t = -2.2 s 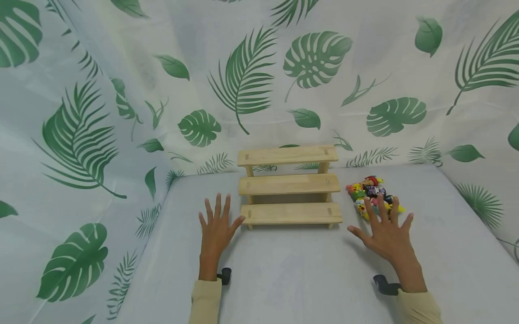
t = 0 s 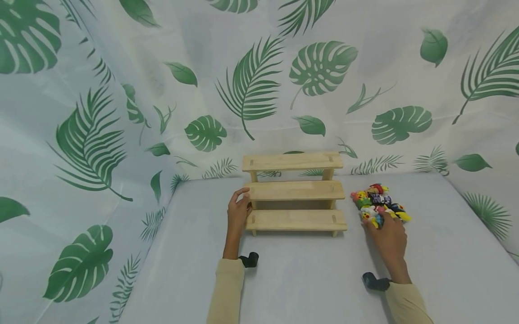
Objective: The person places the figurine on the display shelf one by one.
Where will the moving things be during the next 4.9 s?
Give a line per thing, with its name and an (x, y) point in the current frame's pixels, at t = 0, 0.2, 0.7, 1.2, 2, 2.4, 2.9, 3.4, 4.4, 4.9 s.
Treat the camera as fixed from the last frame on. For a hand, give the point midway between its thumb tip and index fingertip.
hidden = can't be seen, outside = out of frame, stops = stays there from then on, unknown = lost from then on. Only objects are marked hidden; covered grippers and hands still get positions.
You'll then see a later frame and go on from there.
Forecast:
yellow figurine with white hat: (371, 215) (370, 215) (372, 198) (346, 179) (294, 161) (285, 154) (278, 156) (273, 154) stops
right hand: (382, 219) (381, 220) (380, 200) (353, 181) (303, 165) (293, 158) (286, 158) (281, 156) stops

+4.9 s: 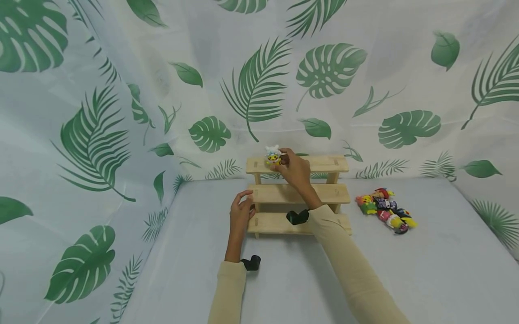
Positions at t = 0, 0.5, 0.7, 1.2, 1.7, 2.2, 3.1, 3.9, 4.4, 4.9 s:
right hand: (284, 157) (284, 157) (282, 156) (281, 156) (281, 157) (290, 161) (400, 182) (432, 216) (426, 215) (415, 212)

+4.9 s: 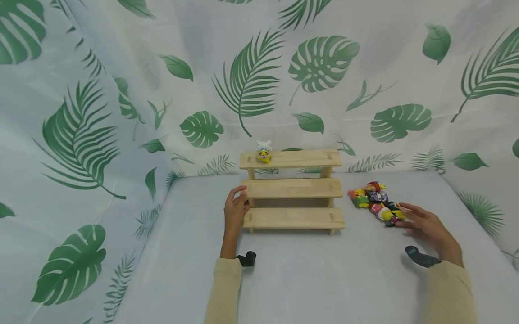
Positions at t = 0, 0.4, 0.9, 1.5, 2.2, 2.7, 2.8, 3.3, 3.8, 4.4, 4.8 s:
yellow figurine with black hat: (397, 211) (395, 211) (396, 210) (402, 208) (406, 213) (414, 212) (415, 211) (422, 215) (417, 201) (396, 182) (376, 167)
right hand: (406, 205) (406, 208) (406, 205) (413, 209) (414, 212) (422, 209) (421, 208) (428, 209) (419, 197) (398, 184) (380, 170)

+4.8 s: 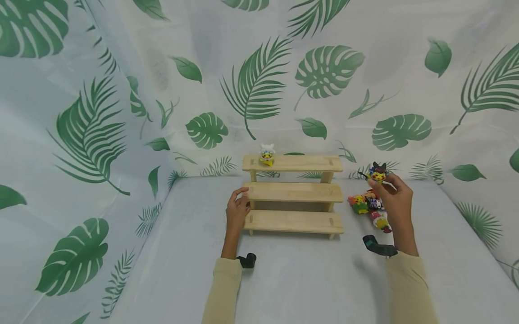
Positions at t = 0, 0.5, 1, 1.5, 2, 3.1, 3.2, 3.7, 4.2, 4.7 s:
yellow figurine with black hat: (377, 173) (352, 160) (325, 157) (319, 154) stops
right hand: (381, 177) (356, 163) (331, 160) (326, 158) stops

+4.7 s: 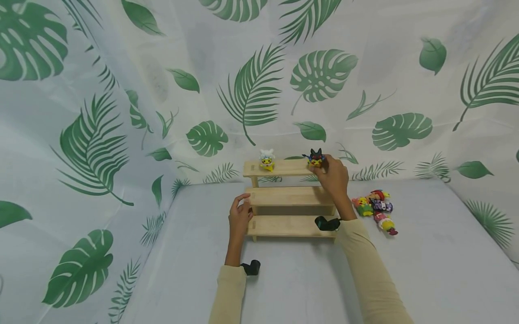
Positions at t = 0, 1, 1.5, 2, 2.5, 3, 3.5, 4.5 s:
right hand: (324, 163) (324, 163) (325, 162) (344, 172) (375, 206) (411, 226) (402, 221) (397, 221)

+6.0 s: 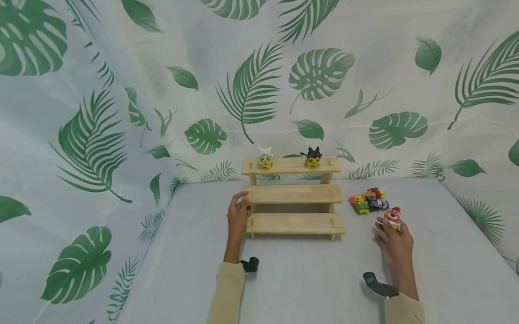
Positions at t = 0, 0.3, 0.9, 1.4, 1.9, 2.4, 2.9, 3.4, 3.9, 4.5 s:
pink bear figurine: (393, 218) (392, 215) (335, 193) (293, 187) (275, 185) (271, 185) stops
right hand: (395, 215) (391, 212) (340, 196) (301, 188) (283, 187) (278, 187) stops

